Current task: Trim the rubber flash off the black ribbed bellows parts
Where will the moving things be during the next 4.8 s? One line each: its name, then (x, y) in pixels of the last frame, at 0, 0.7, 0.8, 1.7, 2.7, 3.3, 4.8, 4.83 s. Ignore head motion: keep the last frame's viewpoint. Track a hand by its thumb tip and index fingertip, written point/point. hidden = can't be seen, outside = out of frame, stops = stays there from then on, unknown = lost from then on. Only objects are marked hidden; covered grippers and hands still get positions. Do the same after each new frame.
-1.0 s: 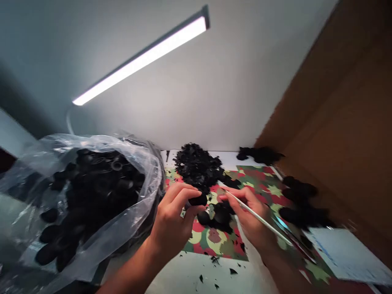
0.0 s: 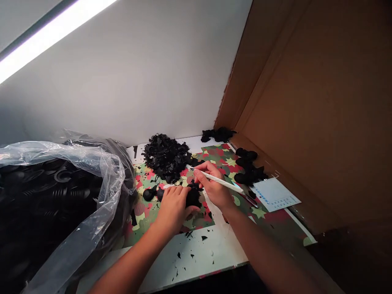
white stick-shaped trimming tool: (217, 180) (193, 198) (194, 199) (198, 190) (195, 199) (190, 199) (196, 205) (195, 205)
black ribbed rubber bellows: (189, 198) (174, 189) (174, 189) (174, 191) (175, 191) (178, 187) (176, 182) (175, 182)
left hand: (196, 208)/(193, 194) (183, 192)/(182, 182) (181, 192)/(181, 185) (180, 191)/(178, 188) (180, 191)/(179, 190) (180, 188)/(180, 188) (175, 179)/(177, 175) (174, 179)/(176, 175)
right hand: (195, 167)/(194, 172) (180, 183)/(177, 185) (179, 184)/(176, 186) (188, 174)/(185, 174) (183, 183)/(181, 186) (191, 183)/(188, 189) (179, 185)/(178, 191) (179, 184)/(177, 189)

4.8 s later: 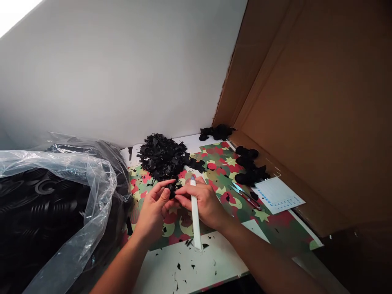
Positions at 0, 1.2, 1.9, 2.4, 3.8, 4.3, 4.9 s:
white stick-shaped trimming tool: (195, 214) (205, 214) (201, 188) (198, 184) (186, 194) (206, 170) (177, 207)
black ribbed rubber bellows: (173, 189) (172, 191) (173, 191) (182, 191) (173, 189) (168, 193) (175, 194)
left hand: (171, 186)/(174, 180) (171, 188)/(171, 176) (174, 194)/(169, 186) (182, 196)/(177, 193) (172, 191)/(165, 189) (161, 191)/(163, 190) (177, 206)/(174, 188)
right hand: (177, 191)/(176, 196) (179, 194)/(176, 199) (183, 182)/(180, 187) (188, 177)/(191, 185) (183, 182)/(186, 189) (198, 168)/(205, 174) (177, 196)/(167, 191)

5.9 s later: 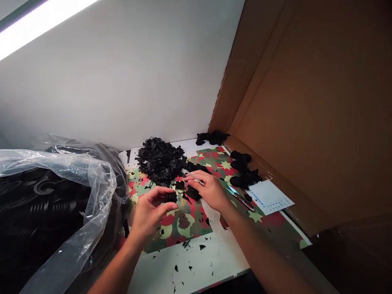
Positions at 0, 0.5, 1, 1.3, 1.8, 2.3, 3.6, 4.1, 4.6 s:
white stick-shaped trimming tool: (197, 180) (177, 214) (203, 173) (201, 175) (185, 221) (171, 228) (201, 175) (210, 176) (189, 224)
black ribbed rubber bellows: (169, 197) (172, 198) (176, 204) (171, 200) (169, 198) (170, 200) (163, 188) (162, 191) (170, 192)
left hand: (178, 204)/(174, 195) (176, 201)/(175, 197) (178, 202)/(175, 205) (172, 196)/(171, 198) (170, 197)/(172, 198) (169, 198)/(174, 201) (160, 184)/(161, 176) (155, 186)/(163, 180) (176, 198)/(171, 183)
right hand: (188, 181)/(183, 183) (191, 199)/(180, 202) (198, 178)/(199, 181) (191, 177)/(194, 182) (178, 196)/(170, 199) (179, 198)/(177, 208) (188, 177)/(190, 190) (191, 177)/(187, 182) (179, 197)/(171, 197)

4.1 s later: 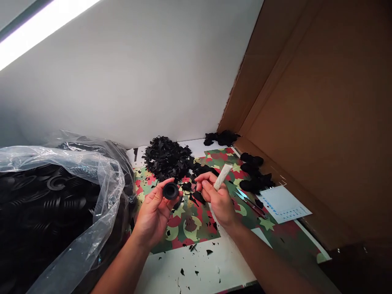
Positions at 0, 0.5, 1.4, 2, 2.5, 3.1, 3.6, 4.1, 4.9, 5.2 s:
white stick-shaped trimming tool: (221, 178) (199, 228) (236, 176) (210, 196) (205, 183) (200, 168) (205, 191) (182, 199) (180, 218) (192, 195)
black ribbed rubber bellows: (170, 191) (179, 193) (174, 195) (1, 205) hidden hidden hidden hidden hidden hidden
black ribbed rubber bellows: hidden hidden hidden hidden hidden hidden (179, 199) (184, 203) (172, 203) (171, 191)
left hand: (164, 186)/(172, 180) (185, 200)/(180, 183) (175, 199)/(174, 184) (8, 213)/outside (191, 199)/(195, 196) (200, 191)/(191, 184) (186, 205)/(183, 192) (188, 210)/(189, 195) (169, 182)/(175, 190) (180, 195)/(175, 183)
right hand: (201, 178)/(196, 183) (188, 198)/(180, 198) (224, 170)/(222, 178) (200, 197)/(196, 197) (217, 164)/(215, 166) (186, 177)/(198, 176) (189, 196)/(186, 188) (194, 199)/(190, 205) (193, 211)/(191, 219) (191, 192)/(192, 199)

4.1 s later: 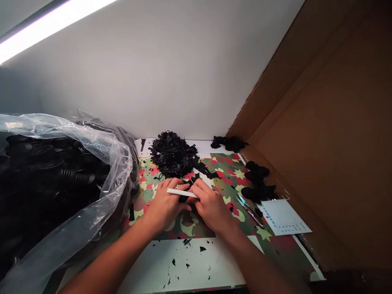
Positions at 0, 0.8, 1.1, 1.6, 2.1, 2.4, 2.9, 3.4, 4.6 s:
white stick-shaped trimming tool: (183, 193) (179, 210) (193, 190) (202, 188) (219, 178) (242, 191) (224, 211) (217, 209) (210, 184)
black ribbed rubber bellows: (184, 197) (173, 193) (175, 181) (186, 189) (185, 188) (183, 185) (184, 186) (191, 186) (190, 188)
left hand: (186, 204)/(190, 190) (174, 173)/(178, 182) (184, 185)/(180, 174) (194, 199)/(187, 185) (189, 194)/(184, 185) (185, 187)/(178, 180) (187, 190)/(180, 183) (191, 193)/(183, 191) (187, 194)/(192, 179)
right hand: (194, 194)/(189, 199) (192, 205)/(189, 212) (193, 187)/(193, 194) (194, 186)/(194, 196) (206, 176)/(196, 191) (229, 174)/(203, 182) (193, 191)/(193, 196) (204, 180)/(197, 182) (192, 183)/(198, 190)

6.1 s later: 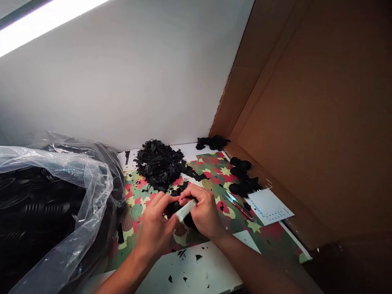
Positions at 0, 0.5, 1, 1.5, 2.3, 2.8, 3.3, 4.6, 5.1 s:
white stick-shaped trimming tool: (186, 210) (234, 166) (203, 193) (222, 188) (213, 225) (214, 230) (217, 203) (219, 192) (214, 202)
black ribbed rubber bellows: (173, 207) (172, 211) (170, 204) (165, 203) (169, 206) (168, 206) (172, 215) hidden hidden
black ribbed rubber bellows: (191, 219) (191, 219) (191, 219) (191, 219) (191, 219) (191, 219) (191, 219) (189, 213) (171, 198)
left hand: (183, 207)/(183, 204) (176, 208)/(174, 204) (175, 204)/(173, 199) (166, 197)/(166, 199) (168, 203)/(170, 204) (171, 203)/(171, 205) (177, 210)/(174, 213) (198, 218)/(191, 209) (169, 192)/(166, 200)
right hand: (187, 201)/(182, 206) (205, 169)/(206, 179) (184, 188)/(184, 201) (199, 180)/(188, 200) (177, 209)/(179, 214) (177, 208)/(176, 217) (189, 188)/(188, 193) (200, 177)/(198, 181) (194, 185)/(189, 183)

